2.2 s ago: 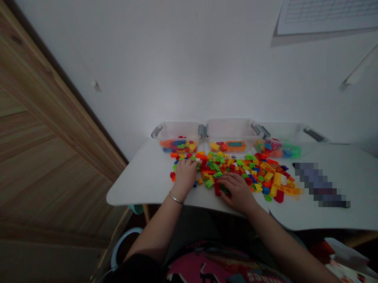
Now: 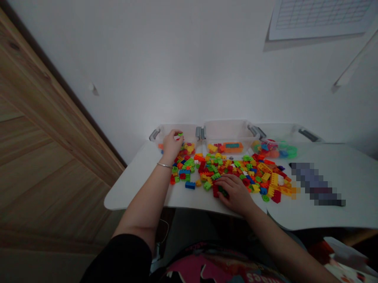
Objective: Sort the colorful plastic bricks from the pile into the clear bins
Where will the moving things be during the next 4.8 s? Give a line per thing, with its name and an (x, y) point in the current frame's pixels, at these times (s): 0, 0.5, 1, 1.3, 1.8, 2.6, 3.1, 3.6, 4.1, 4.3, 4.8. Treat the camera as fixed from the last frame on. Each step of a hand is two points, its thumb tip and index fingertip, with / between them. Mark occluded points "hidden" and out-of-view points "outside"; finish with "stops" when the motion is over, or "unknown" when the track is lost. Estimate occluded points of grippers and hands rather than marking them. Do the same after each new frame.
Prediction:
small lime green brick: hidden hidden hidden hidden hidden hidden (196, 166) (195, 164) (182, 136) (182, 137) hidden
left hand: (181, 137)/(181, 133) (184, 140)/(185, 140) (185, 145)/(187, 140) (196, 163)/(198, 161) (197, 167)/(200, 164) (196, 168)/(195, 166) (196, 169)/(196, 165) (197, 164)/(197, 160) (182, 139)/(181, 135) (183, 139)/(181, 136) (183, 139)/(182, 139)

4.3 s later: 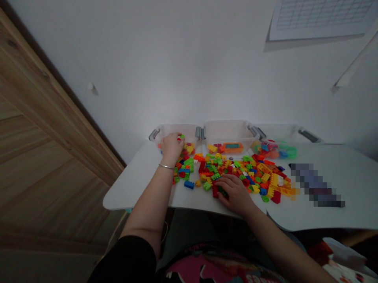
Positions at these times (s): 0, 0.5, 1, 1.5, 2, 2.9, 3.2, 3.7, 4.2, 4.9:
long lime green piece: hidden hidden hidden hidden hidden hidden hidden (213, 166) (213, 164) (228, 136)
left hand: (183, 139)/(182, 136) (183, 139)/(182, 139) (179, 149)/(181, 146) (188, 177)/(186, 170) (183, 176)/(185, 170) (205, 183)/(207, 172) stops
right hand: (219, 192)/(215, 186) (219, 192)/(215, 186) (219, 191)/(215, 186) (219, 191)/(215, 185) (220, 192)/(215, 186) (219, 190)/(215, 184) (219, 184)/(218, 178) (213, 170)/(212, 167) (217, 167)/(215, 165) (234, 141)/(234, 139)

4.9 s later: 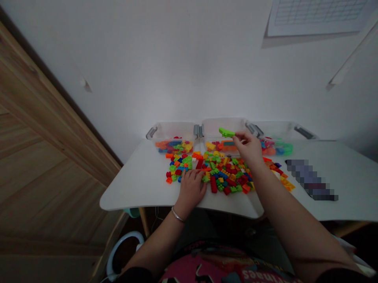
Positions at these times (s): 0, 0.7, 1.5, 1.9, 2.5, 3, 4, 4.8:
small blue piece: hidden hidden hidden hidden (226, 155) (279, 133) hidden hidden
right hand: (233, 138)/(232, 136) (231, 134)/(230, 136) (209, 165)/(205, 162) (209, 166)/(205, 164) (221, 154)/(220, 151) (276, 134)/(276, 134) (269, 137)/(266, 135) (230, 155)/(231, 154)

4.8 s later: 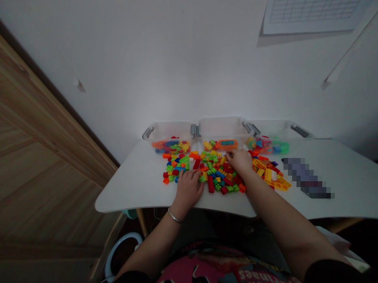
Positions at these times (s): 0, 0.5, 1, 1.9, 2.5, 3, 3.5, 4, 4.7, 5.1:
small round gray piece: (228, 155) (228, 154) (237, 144) hidden hidden hidden hidden hidden hidden hidden
lime green brick: hidden hidden hidden hidden hidden (233, 160) (234, 160) (236, 153) (227, 129) (225, 130)
right hand: (227, 155)/(228, 153) (226, 155)/(228, 154) (237, 144)/(238, 143) (270, 135)/(274, 135) (261, 138)/(267, 132) (233, 161)/(234, 159) (231, 162)/(234, 158) (232, 154)/(234, 149) (226, 129)/(229, 127) (224, 130)/(227, 129)

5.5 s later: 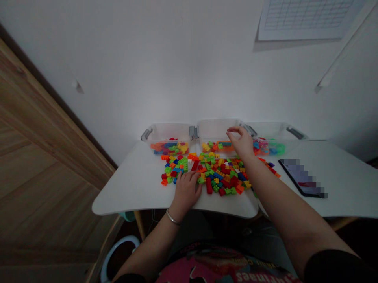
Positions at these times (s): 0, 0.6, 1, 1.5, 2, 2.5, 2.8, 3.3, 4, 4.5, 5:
small orange brick: hidden hidden hidden (236, 169) (226, 183) (220, 185) (225, 185) stops
small lime green brick: hidden (202, 179) (202, 179) (202, 179) (203, 181) (202, 182) (176, 149) (175, 137) hidden hidden hidden
left hand: (200, 184)/(201, 175) (200, 184)/(201, 174) (200, 184)/(201, 174) (200, 184)/(201, 174) (206, 184)/(207, 177) (208, 180)/(207, 180) (175, 152)/(175, 150) (174, 138)/(173, 137) (174, 138)/(176, 139) (196, 154)/(198, 150) (202, 159)/(206, 156)
right hand: (228, 133)/(229, 131) (238, 160)/(237, 160) (233, 168)/(234, 167) (231, 171)/(232, 170) (218, 181)/(219, 175) (217, 185)/(217, 181) (222, 186)/(219, 180) (226, 184)/(222, 178) stops

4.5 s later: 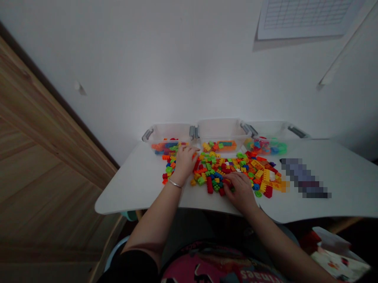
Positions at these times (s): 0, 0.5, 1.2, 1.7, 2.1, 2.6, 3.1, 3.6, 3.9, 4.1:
small lime green brick: hidden (201, 156) (193, 150) (173, 135) hidden hidden hidden hidden hidden hidden
left hand: (196, 154)/(199, 150) (202, 159)/(206, 155) (195, 150)/(196, 150) (173, 138)/(172, 134) (176, 140)/(178, 140) (176, 140)/(178, 140) (206, 158)/(210, 157) (207, 163)/(211, 163) (206, 162)/(206, 162) (205, 162)/(205, 163)

